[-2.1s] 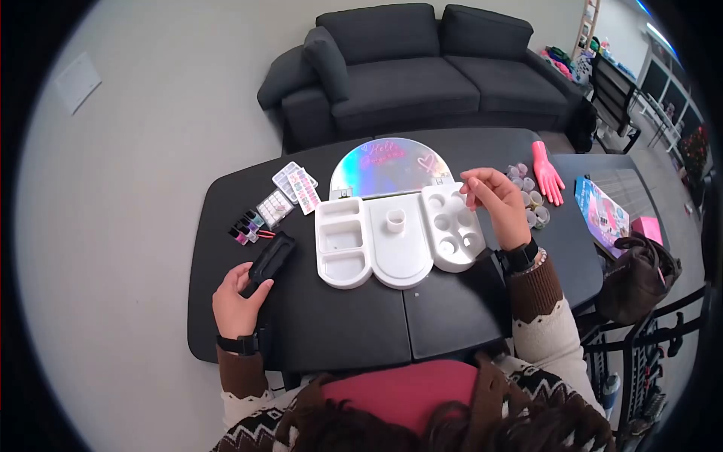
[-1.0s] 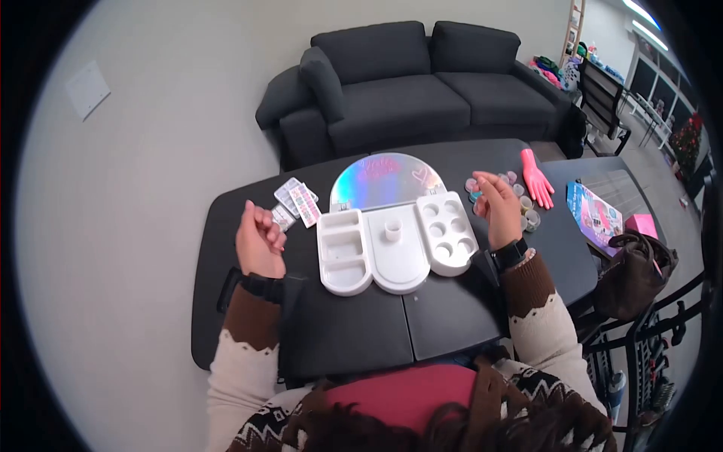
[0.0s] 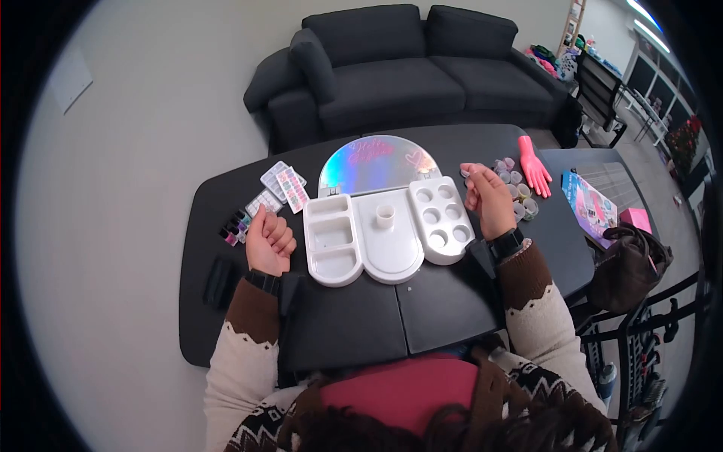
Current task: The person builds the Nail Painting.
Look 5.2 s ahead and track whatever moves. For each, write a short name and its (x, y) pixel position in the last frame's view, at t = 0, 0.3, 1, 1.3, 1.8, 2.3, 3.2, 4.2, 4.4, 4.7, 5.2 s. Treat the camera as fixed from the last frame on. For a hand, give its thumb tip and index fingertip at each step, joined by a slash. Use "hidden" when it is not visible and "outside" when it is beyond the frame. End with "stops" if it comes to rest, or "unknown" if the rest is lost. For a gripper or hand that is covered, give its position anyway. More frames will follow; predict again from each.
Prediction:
left hand: (261, 201)/(263, 232) (266, 201)/(267, 231) (269, 203)/(272, 229) (255, 203)/(261, 238) (251, 205)/(258, 239) (278, 205)/(273, 236) (301, 165)/(315, 175) (309, 177)/(312, 165) (309, 178)/(313, 169) stops
right hand: (473, 165)/(461, 165) (463, 171)/(455, 169) (485, 164)/(469, 169) (502, 164)/(503, 192) (504, 164)/(505, 193) (499, 164)/(501, 192) (455, 138)/(436, 149) (444, 149)/(437, 141) (447, 157)/(438, 149) (445, 163)/(437, 156) (443, 165)/(438, 166)

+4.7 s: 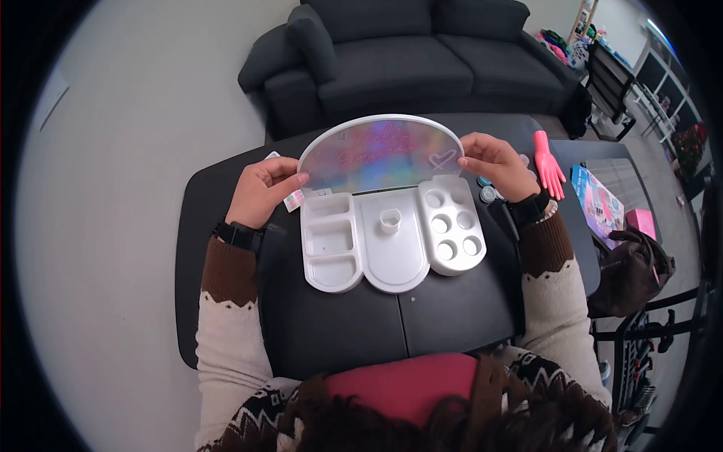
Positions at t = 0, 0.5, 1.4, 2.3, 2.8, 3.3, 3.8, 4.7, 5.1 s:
holographic semicircular panel: (382, 155) (386, 164) (378, 164) (361, 165) stops
pink glitter pot: (477, 162) (477, 162) (477, 162) (420, 180) stops
purple glitter pot: (492, 162) (492, 162) (492, 162) (492, 162) (488, 155) (484, 147) (439, 173) stops
turquoise glitter pot: (483, 181) (483, 181) (483, 181) (483, 181) (483, 181) (483, 181) (481, 175) (476, 165) (431, 205)
left hand: (303, 176)/(307, 168) (307, 176)/(312, 165) (303, 186)/(307, 176) (285, 194)/(295, 186) stops
right hand: (460, 160)/(451, 150) (458, 162)/(452, 162) (499, 148)/(494, 140) (417, 182)/(420, 173) (475, 153)/(473, 143) (487, 146)/(489, 139) (443, 176)/(442, 164) (478, 171)/(478, 159) (437, 212)/(433, 196)

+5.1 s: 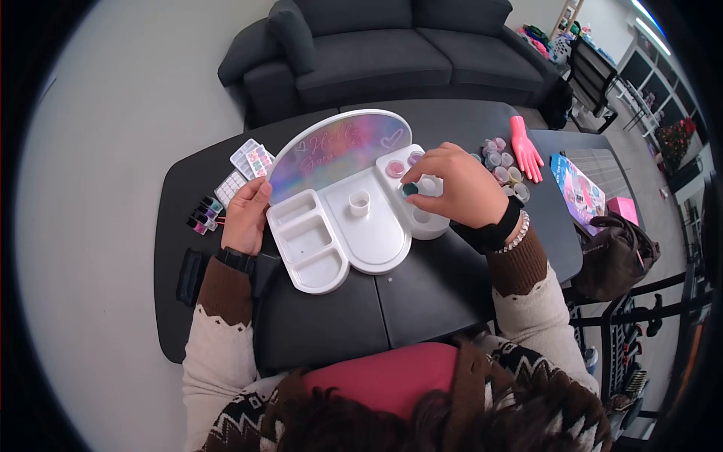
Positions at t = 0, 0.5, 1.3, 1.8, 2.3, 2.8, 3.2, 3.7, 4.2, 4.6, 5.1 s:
green glitter pot: hidden hidden (473, 160) (435, 172) (430, 178) stops
silver glitter pot: (465, 173) (465, 173) (465, 173) (465, 173) (465, 173) (459, 164) (425, 209) stops
white glitter pot: (478, 174) (478, 174) (478, 174) hidden hidden hidden hidden (479, 174) (443, 190) (446, 198) (446, 197)
right hand: (416, 195)/(412, 179) (422, 163)/(420, 148) (471, 159)/(469, 150) (440, 176)/(436, 163) (439, 183)/(433, 166) (461, 166)/(462, 155) (432, 213)/(424, 202) (479, 176)/(475, 161) (448, 196)/(441, 179) (449, 207)/(442, 188) (450, 206)/(446, 189)

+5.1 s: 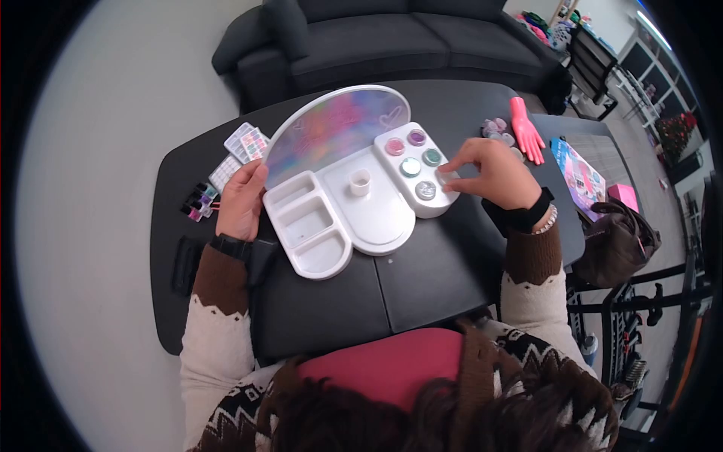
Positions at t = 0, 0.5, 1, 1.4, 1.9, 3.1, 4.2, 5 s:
holographic semicircular panel: (336, 128) (387, 104) stops
white glitter pot: (448, 177) (461, 192) hidden hidden hidden hidden hidden (460, 192)
magenta nail polish bottle: (192, 212) (192, 212) (192, 210) (182, 175) (308, 177) stops
pink nail polish bottle: (197, 205) (197, 205) (197, 205) (197, 205) (197, 205) (205, 187) (244, 157) (326, 175)
left hand: (259, 166)/(269, 156) (163, 161)/(168, 149) (184, 199)/(176, 194) (172, 171)/(163, 164) (304, 172)/(303, 160) (195, 179)/(191, 173) (231, 154)/(221, 136) (225, 150)/(213, 136)
right hand: (453, 185)/(448, 169) (462, 201)/(466, 180) (458, 205)/(461, 183) (427, 180)/(419, 174) (393, 215)/(385, 201) (395, 214)/(390, 204) (356, 190)/(348, 168) (331, 183)/(337, 167)

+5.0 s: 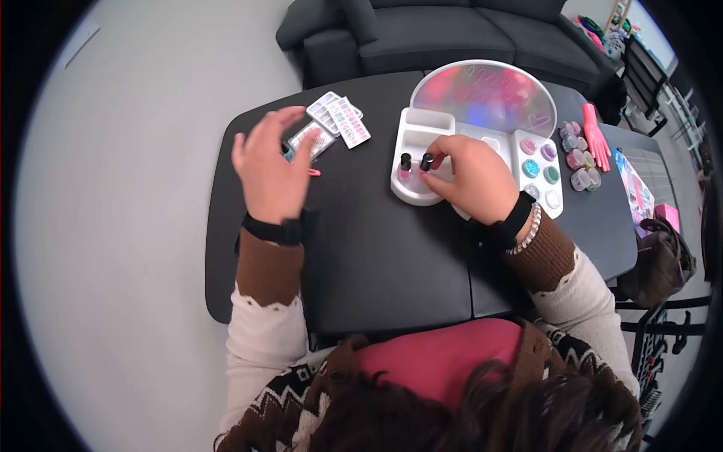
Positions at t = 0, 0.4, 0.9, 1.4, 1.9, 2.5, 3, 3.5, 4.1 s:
pink nail polish bottle: (426, 165) (418, 171) (431, 179) stops
purple nail polish bottle: hidden (281, 156) (269, 143) (415, 175) (433, 167) (438, 175) (444, 184) stops
teal nail polish bottle: (291, 157) (291, 157) (291, 157) (291, 157) (290, 149) (412, 199) (449, 165) (456, 183) (456, 183)
white nail polish bottle: (283, 175) (283, 175) (283, 175) (283, 175) (283, 175) (283, 175) (280, 171) (306, 149) (422, 177)
left hand: (315, 127)/(299, 110) (281, 148)/(264, 146) (257, 134)/(250, 131) (413, 180)/(394, 149) (289, 141)/(274, 137) (402, 198)/(398, 174) (278, 164)/(259, 153) (298, 148)/(290, 139) (380, 168)/(372, 144)
right hand: (429, 173)/(436, 158) (427, 171)/(431, 150) (431, 171)/(438, 140) (424, 187)/(426, 164) (440, 171)/(443, 162) (415, 211)/(414, 185) (450, 170)/(452, 150) (442, 167)/(449, 139) (428, 183)/(430, 165)

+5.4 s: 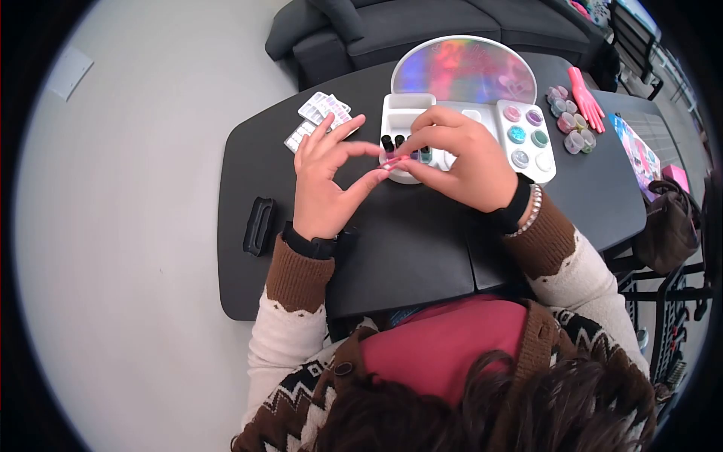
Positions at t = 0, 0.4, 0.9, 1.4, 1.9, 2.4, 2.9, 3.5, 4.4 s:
pink tweezers: (394, 162) (422, 161) (430, 175) stops
clear jar of dark decorations: (586, 141) (586, 141) (586, 141) (586, 141) (586, 141) (589, 140) (591, 138) (499, 159) (499, 178)
clear jar of yellow decorations: (580, 123) (580, 123) (580, 123) (580, 123) (580, 123) (580, 123) (580, 123) (580, 123) (588, 107)
left hand: (382, 172)/(377, 154) (372, 174)/(367, 156) (343, 147)/(342, 137) (349, 138)/(360, 137) (341, 143)/(346, 142) (327, 132)/(334, 130) (515, 232)/(530, 218) (508, 153)/(509, 151) (499, 174)/(500, 158)
right hand: (406, 164)/(406, 153) (433, 157)/(437, 151) (527, 82)/(532, 72) (524, 100)/(523, 87) (527, 102)/(518, 92) (595, 97)/(592, 94) (592, 147)/(594, 144) (517, 180)/(525, 171) (588, 116)/(588, 92)

